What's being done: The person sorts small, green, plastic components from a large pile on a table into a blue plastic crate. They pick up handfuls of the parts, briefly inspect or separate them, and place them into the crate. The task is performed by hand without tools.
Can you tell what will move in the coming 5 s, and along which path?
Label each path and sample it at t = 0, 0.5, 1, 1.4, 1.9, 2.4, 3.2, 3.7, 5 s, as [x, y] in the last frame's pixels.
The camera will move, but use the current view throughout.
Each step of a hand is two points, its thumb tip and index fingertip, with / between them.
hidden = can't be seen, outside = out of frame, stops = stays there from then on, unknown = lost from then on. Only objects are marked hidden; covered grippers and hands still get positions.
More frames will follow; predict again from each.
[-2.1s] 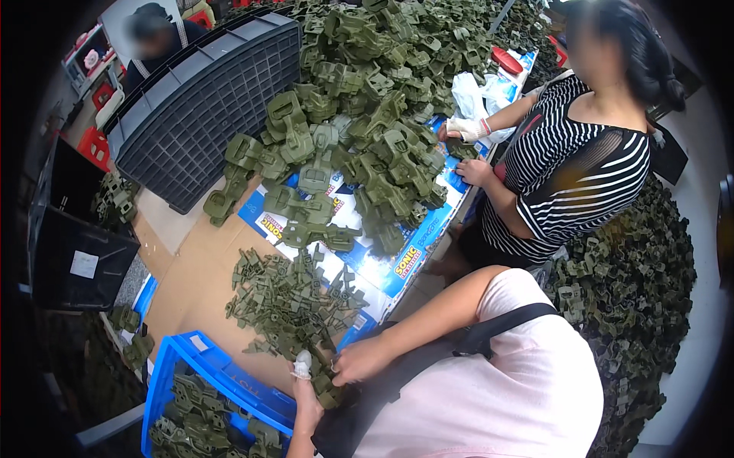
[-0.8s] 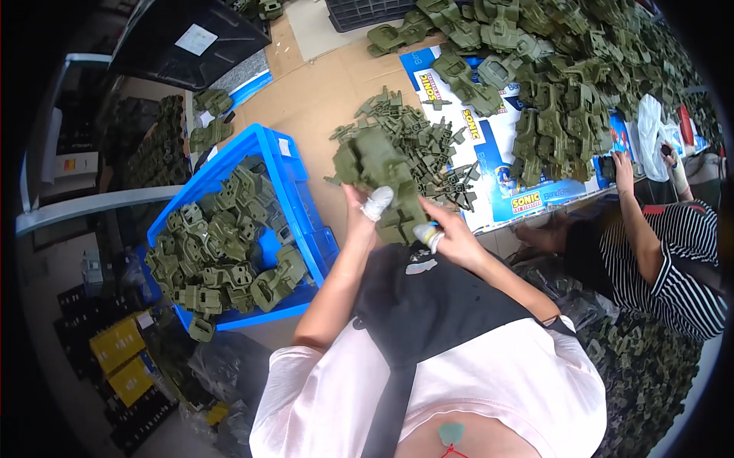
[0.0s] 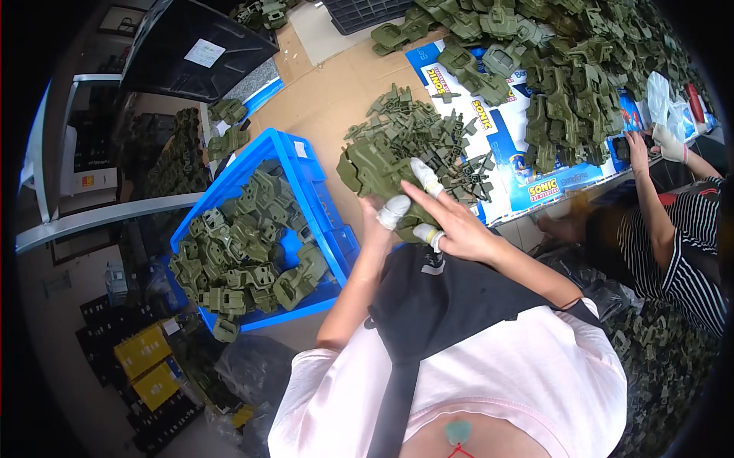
green toy vehicle chassis: [378, 192] [365, 201] [433, 227] [437, 238] [436, 232] [415, 217] [428, 230] [441, 229] hidden
green toy vehicle body shell: [384, 181] [365, 190] [439, 225] [442, 235] [440, 229] [413, 223] [428, 230] [445, 221] hidden
left hand: [376, 192]/[378, 169] [371, 193]/[352, 171] [433, 239]/[448, 191] [424, 244]/[448, 205] [425, 243]/[443, 206] [414, 253]/[392, 197] [421, 255]/[413, 208] [435, 211]/[435, 174] [272, 282]/[251, 274]
right hand: [426, 231]/[408, 181] [422, 211]/[421, 170] [478, 229]/[454, 192] [472, 242]/[449, 210] [459, 238]/[444, 211] [425, 233]/[424, 182] [447, 230]/[407, 199] [468, 241]/[445, 165] unknown

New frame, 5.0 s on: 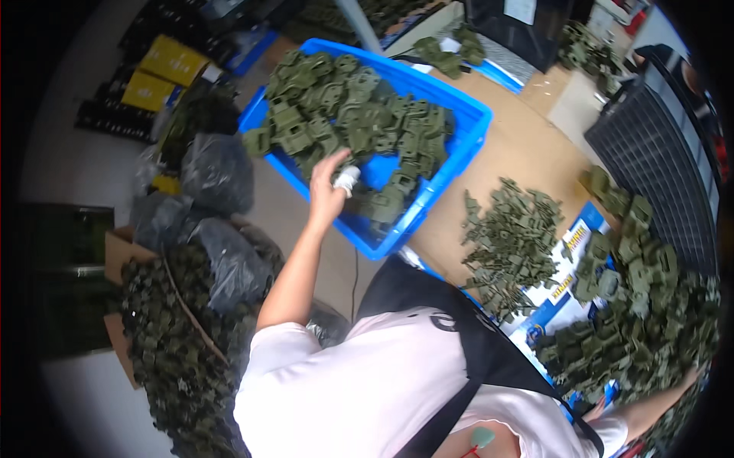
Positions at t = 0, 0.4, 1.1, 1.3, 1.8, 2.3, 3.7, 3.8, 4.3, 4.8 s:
green toy vehicle chassis: hidden hidden [499, 249] [492, 263] [467, 241] [471, 281] [460, 290] [460, 283] [466, 272] [464, 290]
green toy vehicle body shell: hidden hidden [499, 240] [495, 260] [556, 285] stops
left hand: [349, 175]/[346, 151] [352, 161]/[327, 133] [461, 232]/[483, 211] [471, 291]/[490, 225] [477, 217]/[483, 236] [491, 280]/[500, 273] [471, 303]/[486, 293] [478, 292]/[490, 283] [491, 251]/[486, 270] [497, 278]/[493, 285]

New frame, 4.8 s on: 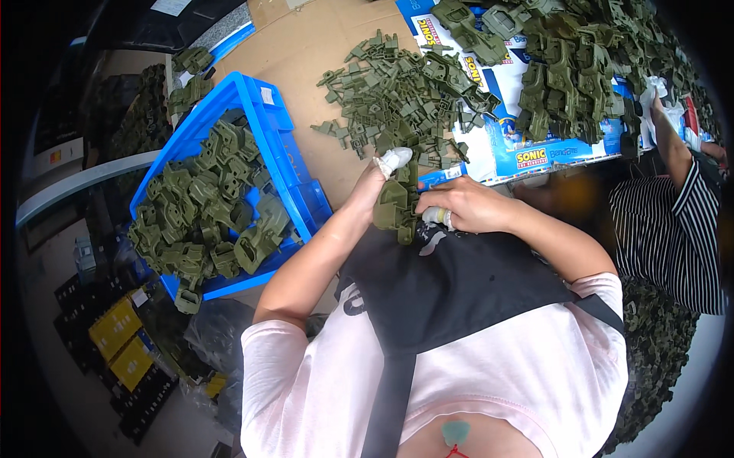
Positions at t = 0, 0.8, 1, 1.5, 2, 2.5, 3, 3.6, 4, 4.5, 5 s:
green toy vehicle chassis: [398, 192] [386, 177] [360, 157] [368, 147] [369, 138] [359, 153] [374, 141] [418, 195] [421, 195] [409, 179] [409, 186]
green toy vehicle body shell: [460, 84] [460, 84] [454, 83] [438, 172] [433, 110] [365, 142] [375, 133] [424, 192] [425, 192] [409, 185] [408, 186]
left hand: [404, 150]/[413, 156] [378, 145]/[395, 153] [342, 131]/[367, 139] [335, 128]/[383, 111] [382, 144]/[351, 106] [371, 151]/[335, 124] [342, 144]/[288, 120] [407, 205]/[428, 165] [413, 204]/[427, 162] [391, 204]/[379, 154] [389, 211]/[379, 165]
right hand: [449, 210]/[424, 207] [443, 180]/[419, 162] [475, 111]/[466, 70] [468, 180]/[450, 160] [438, 175]/[457, 119] [398, 196]/[408, 129] [427, 168]/[416, 132] [456, 202]/[441, 165] [444, 200]/[432, 171] [434, 181]/[434, 122] [406, 210]/[375, 159]

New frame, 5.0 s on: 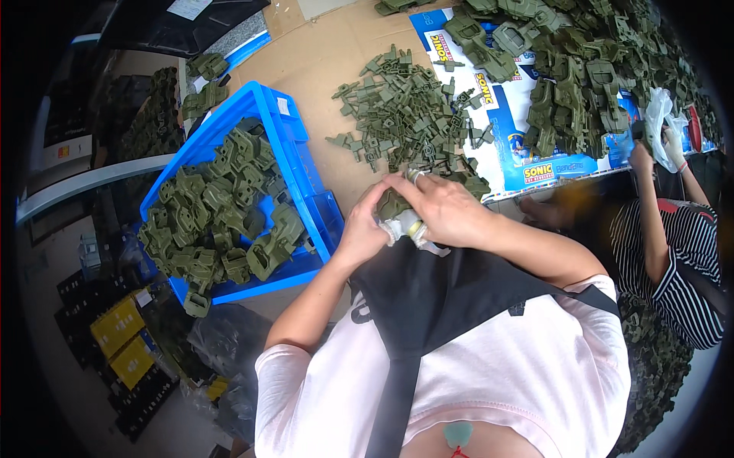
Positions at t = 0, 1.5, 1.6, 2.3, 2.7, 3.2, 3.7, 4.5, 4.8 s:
green toy vehicle chassis: [422, 200] [468, 126] [486, 102] hidden hidden hidden hidden hidden hidden
green toy vehicle body shell: [422, 200] [468, 122] [485, 98] hidden hidden hidden hidden hidden hidden
green toy vehicle chassis: hidden hidden hidden [219, 219] [373, 176] [342, 190] [376, 182] [402, 204] [396, 188]
green toy vehicle body shell: hidden hidden hidden [196, 228] [393, 177] [422, 122] stops
left hand: [402, 223]/[394, 179] [437, 167]/[398, 102] [439, 154]/[392, 89] [258, 246]/[216, 231] [395, 218]/[335, 172] [327, 193]/[343, 171] [375, 163]/[384, 139] [425, 203]/[425, 166] [399, 165]/[400, 153]
right hand: [419, 223]/[391, 174] [525, 141]/[522, 104] [531, 124]/[533, 91] [483, 134]/[475, 106] [401, 213]/[409, 139] [416, 154]/[428, 107] [498, 150]/[493, 138] [457, 181]/[440, 170] [459, 159]/[447, 142]

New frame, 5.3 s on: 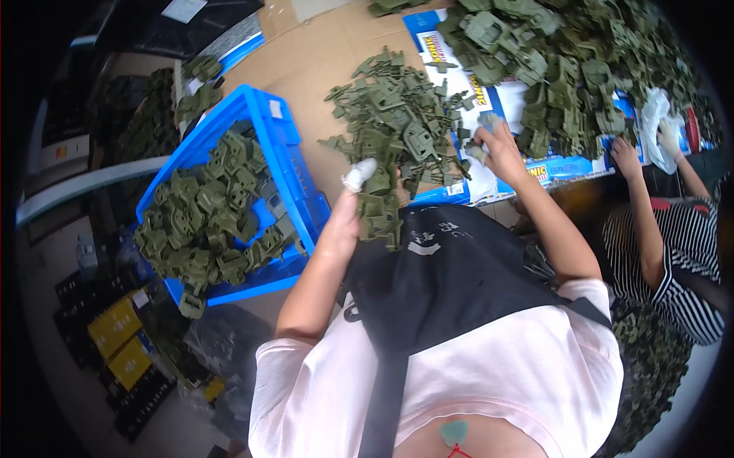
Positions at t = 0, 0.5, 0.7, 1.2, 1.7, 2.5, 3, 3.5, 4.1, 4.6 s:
green toy vehicle chassis: [380, 191] [399, 207] [399, 210] [351, 176] [363, 160] [371, 163] [421, 215] [421, 216] [423, 195] [417, 204]
green toy vehicle body shell: [409, 132] [409, 132] [409, 132] [390, 117] [373, 150] [377, 158] [434, 215] [425, 213] [423, 198] [412, 207]
left hand: [366, 160]/[389, 164] [406, 166]/[419, 172] [405, 169]/[414, 170] [339, 164]/[343, 154] [385, 156]/[348, 132] [348, 168]/[304, 134] [409, 221]/[440, 174] [409, 224]/[437, 182] [401, 223]/[387, 165] [405, 224]/[399, 176]
right hand: [480, 145]/[480, 136] [446, 232]/[421, 224] [438, 233]/[422, 228] [423, 157]/[414, 115] [405, 198]/[401, 145] [420, 193]/[408, 150] [458, 217]/[438, 185] [446, 217]/[431, 191] [459, 203]/[458, 143] [432, 206]/[389, 166]

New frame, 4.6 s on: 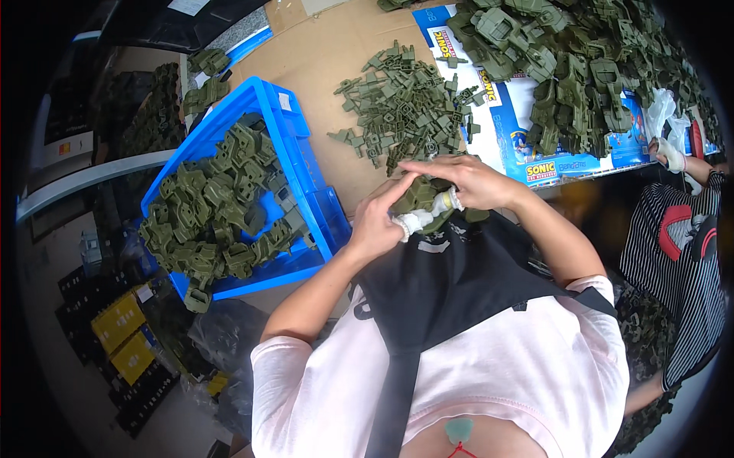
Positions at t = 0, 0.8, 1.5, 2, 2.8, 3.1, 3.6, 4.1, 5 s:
green toy vehicle chassis: [429, 199] [434, 163] hidden hidden hidden hidden hidden hidden hidden
green toy vehicle body shell: [429, 199] [437, 154] hidden hidden hidden hidden hidden hidden hidden
green toy vehicle chassis: hidden hidden [228, 193] [217, 216] [352, 176] [377, 183] [405, 189] [403, 189] [391, 183]
green toy vehicle body shell: hidden hidden [202, 205] [202, 217] [416, 116] stops
left hand: [417, 219]/[411, 171] [398, 207]/[363, 120] [250, 191]/[217, 200] [231, 229]/[202, 221] [323, 169]/[358, 157] [373, 156]/[366, 137] [424, 189]/[424, 149] [424, 183]/[424, 152] [378, 154]/[404, 163]
right hand: [443, 201]/[402, 160] [475, 185]/[475, 123] [593, 74]/[606, 54] [545, 101]/[551, 65] [465, 135]/[465, 121] [486, 137]/[485, 124] [462, 170]/[447, 155] [452, 172]/[441, 152] [486, 152]/[494, 144]

